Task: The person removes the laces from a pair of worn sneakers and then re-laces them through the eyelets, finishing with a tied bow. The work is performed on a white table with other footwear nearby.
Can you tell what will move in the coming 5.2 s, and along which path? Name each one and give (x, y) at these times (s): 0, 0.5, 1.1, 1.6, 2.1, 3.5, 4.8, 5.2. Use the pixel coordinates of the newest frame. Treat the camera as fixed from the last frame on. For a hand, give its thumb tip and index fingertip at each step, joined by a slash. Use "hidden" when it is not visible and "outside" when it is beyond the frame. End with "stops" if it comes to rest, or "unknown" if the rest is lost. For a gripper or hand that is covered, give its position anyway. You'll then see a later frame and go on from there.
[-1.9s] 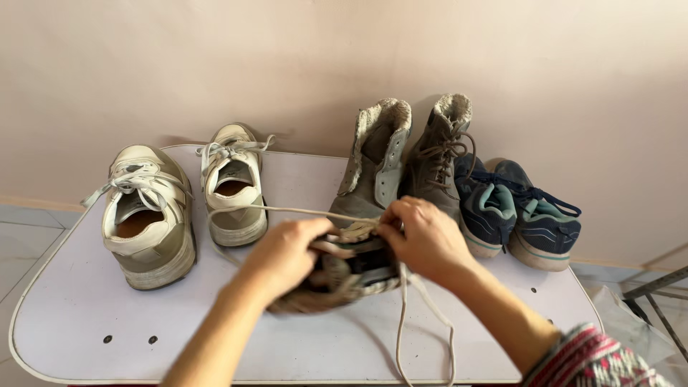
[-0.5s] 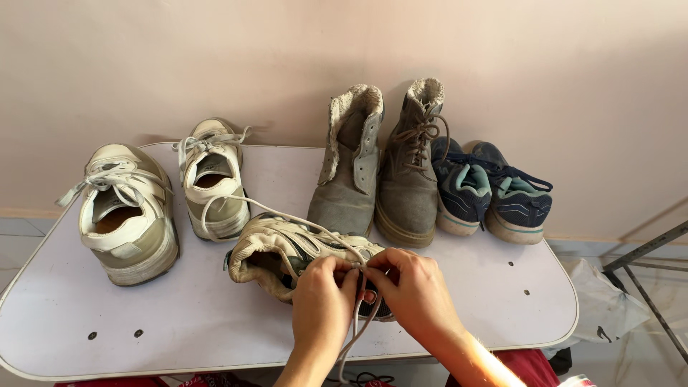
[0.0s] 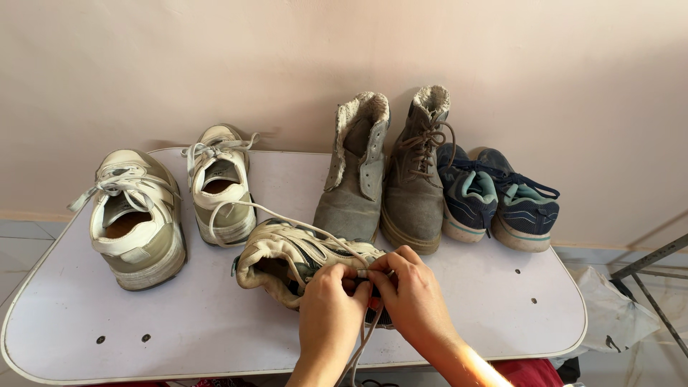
off-white shoelace: (363, 274) (365, 275) (364, 273) (362, 274) (361, 270) (363, 273) (357, 261) (361, 256)
left hand: (366, 280)/(355, 273) (354, 275)/(348, 276) (353, 274)/(347, 279) (354, 280)/(349, 283) (338, 278)/(334, 292) (342, 283)/(343, 278) (339, 257)/(339, 267) (318, 238)/(315, 236)
right hand: (372, 273)/(376, 270) (373, 277)/(374, 268) (368, 277)/(377, 266) (368, 278)/(375, 266) (367, 279)/(378, 270) (362, 287)/(379, 274) (358, 315)/(390, 259) (368, 310)/(388, 252)

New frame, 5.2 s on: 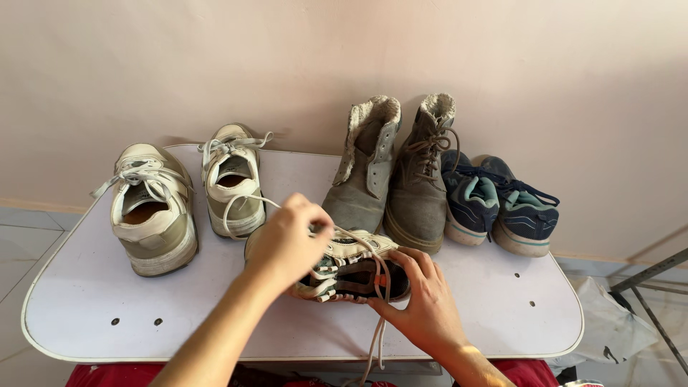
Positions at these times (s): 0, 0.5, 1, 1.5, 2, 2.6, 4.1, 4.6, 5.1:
worn beige and black sneaker: (331, 266) (334, 262) (333, 262) (341, 267) (360, 261) (368, 264) stops
off-white shoelace: (368, 249) (376, 256) (338, 231) (362, 249) (362, 249) (351, 215) (363, 218) (349, 218) (344, 210)
left hand: (328, 230)/(325, 230) (358, 251)/(351, 251) (260, 189)/(257, 191) (325, 272)/(314, 216) (368, 265)/(328, 263) (345, 241)/(342, 262) (357, 158)/(356, 174) (331, 150)/(323, 169) (288, 170)/(286, 180)
right hand: (373, 302)/(393, 248) (370, 307)/(396, 246) (366, 305)/(398, 246) (420, 277)/(413, 292) (377, 211)/(392, 192) (379, 271)/(402, 244) (360, 241)/(357, 227) (348, 250)/(343, 276) (474, 210)/(464, 214)

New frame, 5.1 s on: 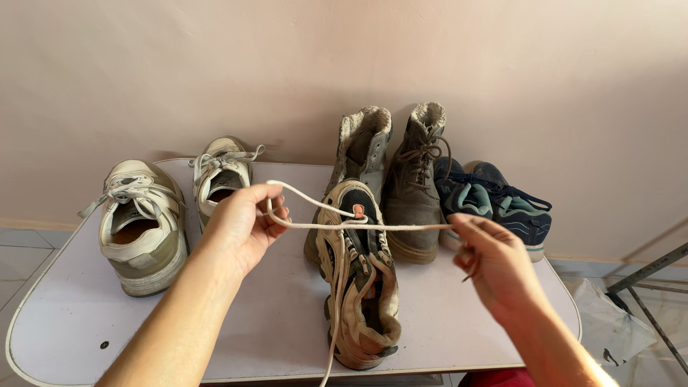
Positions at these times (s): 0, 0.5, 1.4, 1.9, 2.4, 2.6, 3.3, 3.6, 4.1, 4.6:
worn beige and black sneaker: (359, 277) (359, 277) (359, 277) (360, 280) (360, 279) (362, 279) (366, 279) (366, 276) (367, 276) (373, 278)
off-white shoelace: (333, 224) (352, 256) (346, 245) (344, 249) (349, 242) (351, 242) (355, 249) (354, 250) (355, 251) (386, 228)
left hand: (275, 186)/(274, 195) (372, 218)/(365, 219) (397, 275)/(393, 272) (364, 208)/(365, 209) (360, 210)/(371, 217) (363, 208)/(373, 217) (369, 213)/(373, 218) (368, 222)/(367, 225) (371, 217)/(386, 217) (383, 247)/(383, 206)
right hand: (463, 219)/(453, 223) (400, 252)/(391, 245) (390, 262)/(389, 258) (393, 241)/(391, 233) (387, 241)/(385, 234) (385, 240)/(384, 231) (386, 239)/(385, 239) (385, 237)/(386, 240) (387, 240)/(388, 237) (420, 254)/(421, 257)

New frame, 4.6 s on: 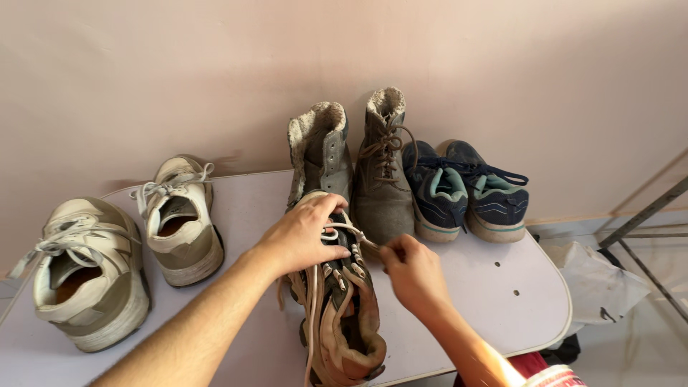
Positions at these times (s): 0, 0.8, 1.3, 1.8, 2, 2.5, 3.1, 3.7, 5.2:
worn beige and black sneaker: (339, 290) (330, 294) (333, 291) (335, 291) (332, 292) (330, 291) (330, 295) (331, 297) (316, 312)
off-white shoelace: (349, 231) (338, 238) (358, 250) (372, 257) (367, 262) (350, 263) (338, 254) (322, 257) (312, 239)
left hand: (346, 254)/(340, 209) (336, 268)/(311, 198) (339, 267)/(316, 202) (338, 269)/(314, 203) (337, 266)/(321, 214) (328, 263)/(317, 239) (315, 265)/(301, 274) (315, 302)/(305, 306) (294, 188)/(304, 192)
right hand: (389, 253)/(392, 254) (361, 256)/(374, 259) (395, 257)/(402, 251) (415, 301)/(423, 304) (388, 275)/(393, 272) (376, 281)/(358, 258) (346, 255)/(361, 251) (334, 271)/(312, 244) (323, 315)/(335, 362)

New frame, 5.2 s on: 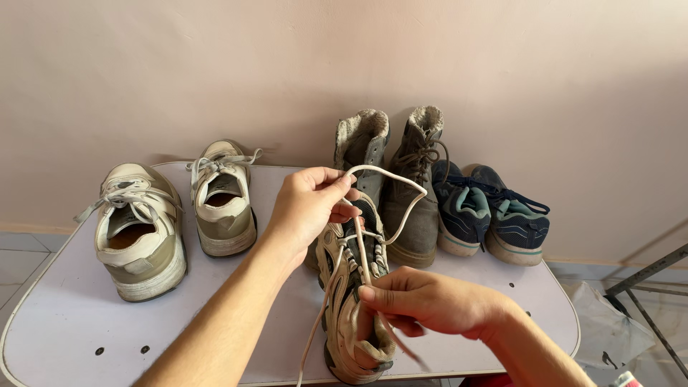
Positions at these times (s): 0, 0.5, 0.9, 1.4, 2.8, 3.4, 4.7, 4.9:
off-white shoelace: (365, 220) (359, 217) (353, 216) (349, 217) (346, 234) (343, 225) (345, 229) (348, 229)
left hand: (347, 177)/(354, 183) (348, 261)/(339, 249) (348, 263)/(340, 246) (351, 260)/(340, 247) (344, 270)/(333, 257) (346, 275)/(333, 261) stops
right hand: (363, 289)/(366, 334) (369, 224)/(365, 222) (359, 227)/(356, 229) (356, 236)/(357, 231) (349, 261)/(352, 243) (354, 250)/(351, 242) (360, 268)/(361, 263) (356, 266)/(364, 263)

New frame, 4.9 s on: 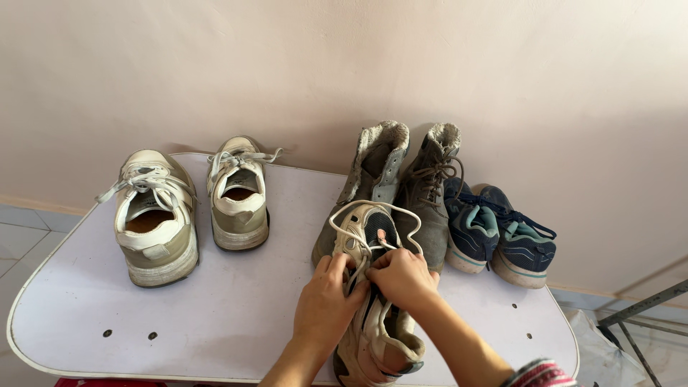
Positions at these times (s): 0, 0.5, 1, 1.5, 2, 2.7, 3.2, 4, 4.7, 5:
worn beige and black sneaker: (372, 295) (374, 294) (375, 298) (372, 298) (375, 293) (377, 297) (373, 296) (350, 286) (358, 294) (358, 294)
off-white shoelace: (368, 236) (367, 237) (366, 239) (365, 240) (372, 238) (342, 265) (368, 225) (331, 282) (348, 260) (390, 242)
left hand: (365, 283)/(349, 266) (364, 284)/(349, 269) (363, 284)/(347, 270) (361, 288)/(358, 251) (352, 292)/(354, 250) (350, 249)/(334, 277) (360, 139)/(374, 200) (273, 271)/(234, 249) (361, 199)/(368, 201) (412, 142)/(419, 138)
right hand: (370, 273)/(377, 271) (359, 267)/(378, 269) (361, 271)/(372, 273) (372, 269)/(383, 270) (356, 288)/(358, 286) (370, 296)/(368, 287) (360, 325)/(355, 299) (340, 328)/(338, 309) (335, 312)/(331, 289) (353, 271)/(377, 269)

